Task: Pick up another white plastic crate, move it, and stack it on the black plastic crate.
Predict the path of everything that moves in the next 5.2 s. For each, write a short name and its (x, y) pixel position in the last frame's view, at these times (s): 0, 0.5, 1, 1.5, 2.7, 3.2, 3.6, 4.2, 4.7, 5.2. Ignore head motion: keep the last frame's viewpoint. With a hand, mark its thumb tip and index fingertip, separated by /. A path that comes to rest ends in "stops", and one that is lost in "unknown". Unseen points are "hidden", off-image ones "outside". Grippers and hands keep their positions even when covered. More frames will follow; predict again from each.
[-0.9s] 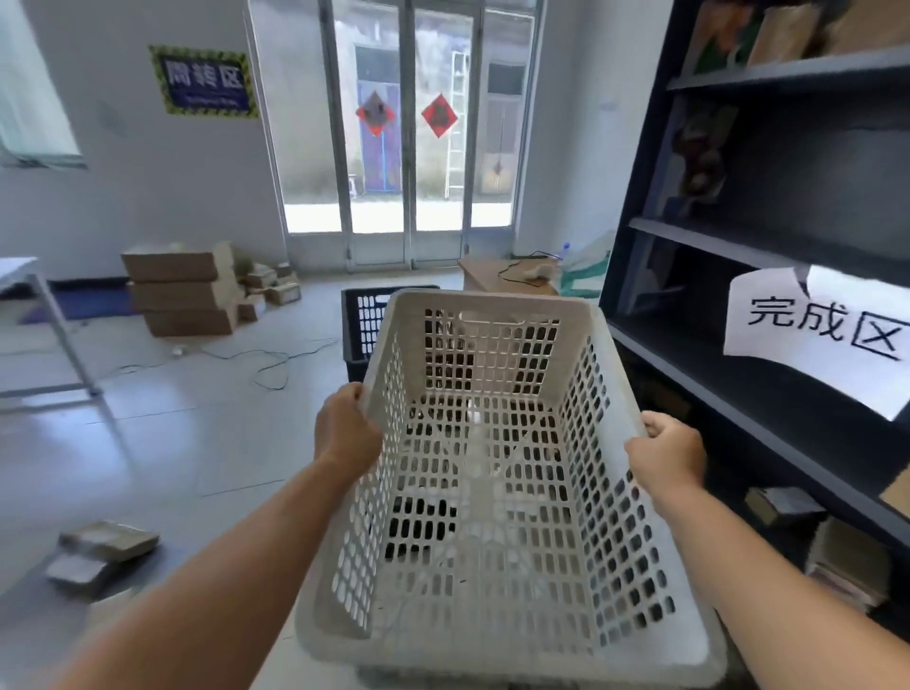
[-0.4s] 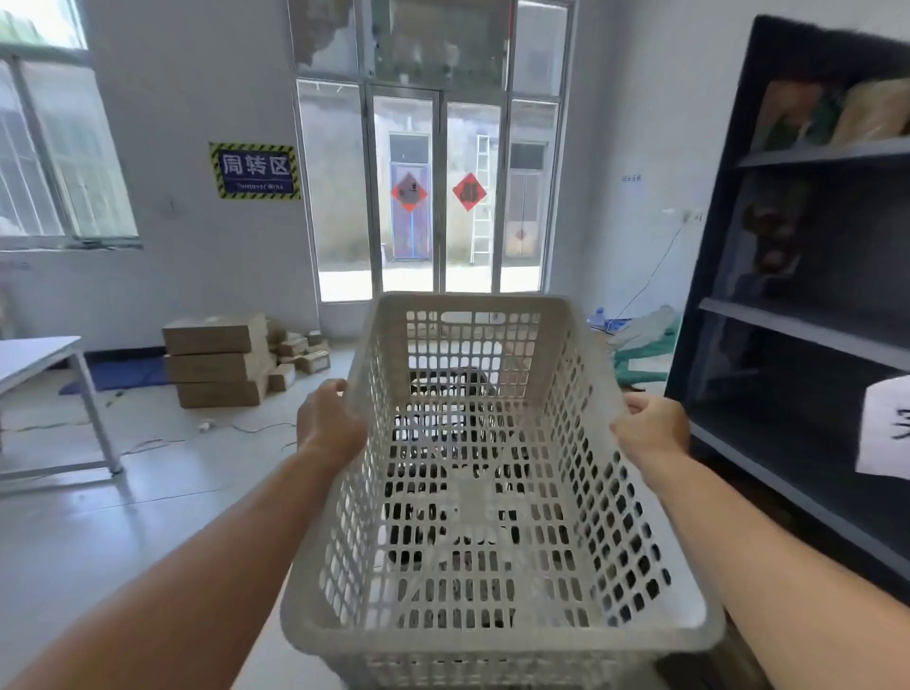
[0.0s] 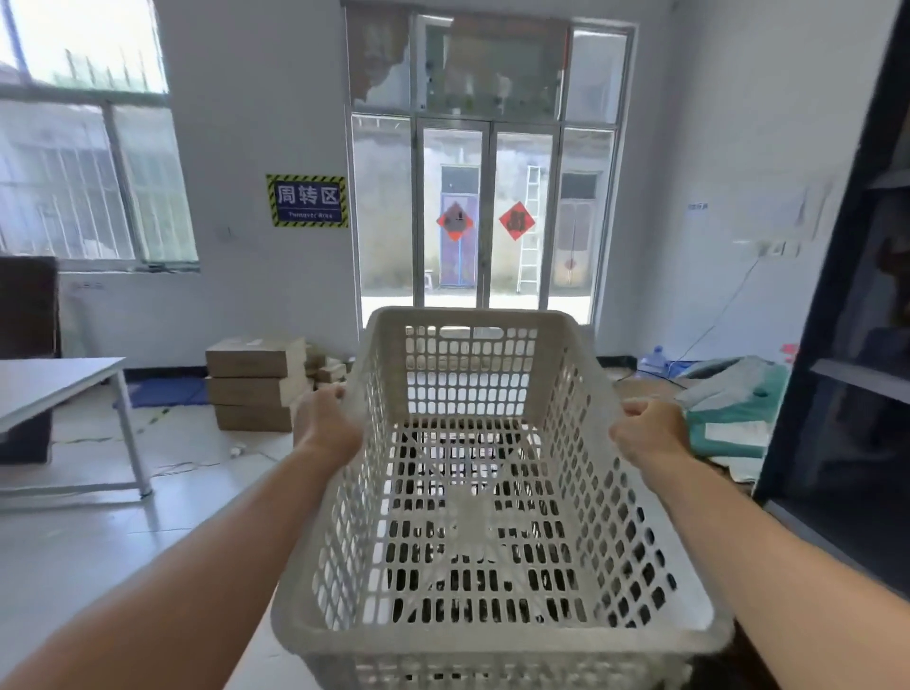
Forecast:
white plastic crate: (486, 487) (468, 409) (464, 410) (470, 395) (476, 410) (476, 408) (482, 406) stops
left hand: (352, 401)/(363, 412) (371, 354)/(370, 351) (374, 364)/(382, 357) (458, 397)/(443, 383) (451, 441)/(455, 395) (457, 452)/(452, 408) (462, 451)/(458, 411) (459, 447)/(455, 410) (452, 419)/(395, 397) (446, 408)/(378, 394)
right hand: (618, 429)/(610, 407) (556, 362)/(551, 353) (545, 365)/(545, 363) (477, 382)/(483, 366) (515, 436)/(516, 401) (522, 428)/(512, 397) (525, 438)/(520, 404) (522, 433)/(519, 403) (536, 409)/(582, 385) (538, 403)/(588, 389)

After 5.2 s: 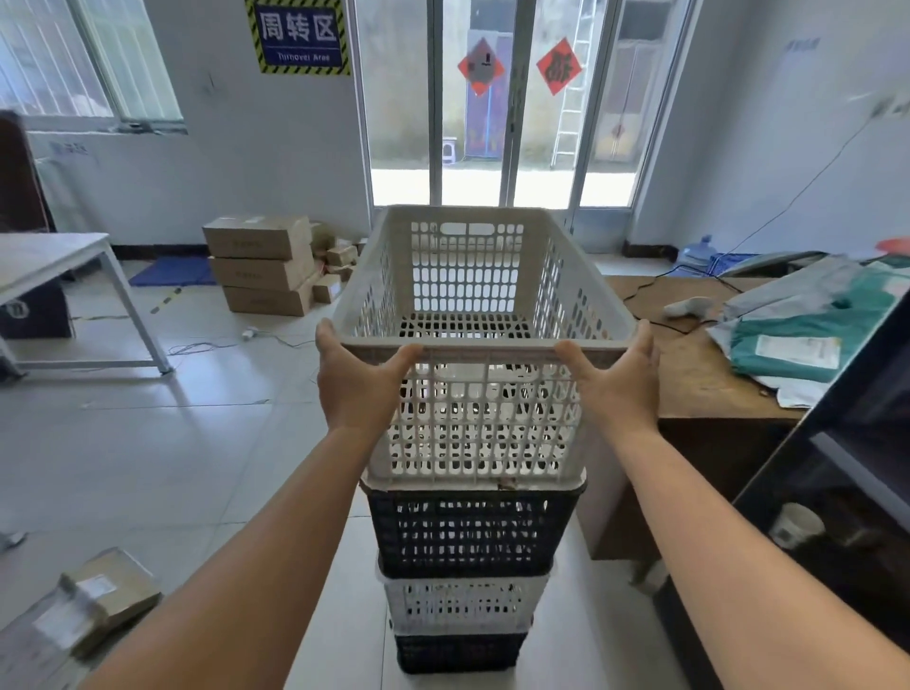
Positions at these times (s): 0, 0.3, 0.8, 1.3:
left hand: (419, 341)/(328, 315) (415, 349)/(323, 320) (411, 349)/(322, 321) (427, 371)/(335, 333)
right hand: (554, 340)/(632, 320) (551, 346)/(630, 324) (555, 361)/(635, 317) (543, 381)/(642, 320)

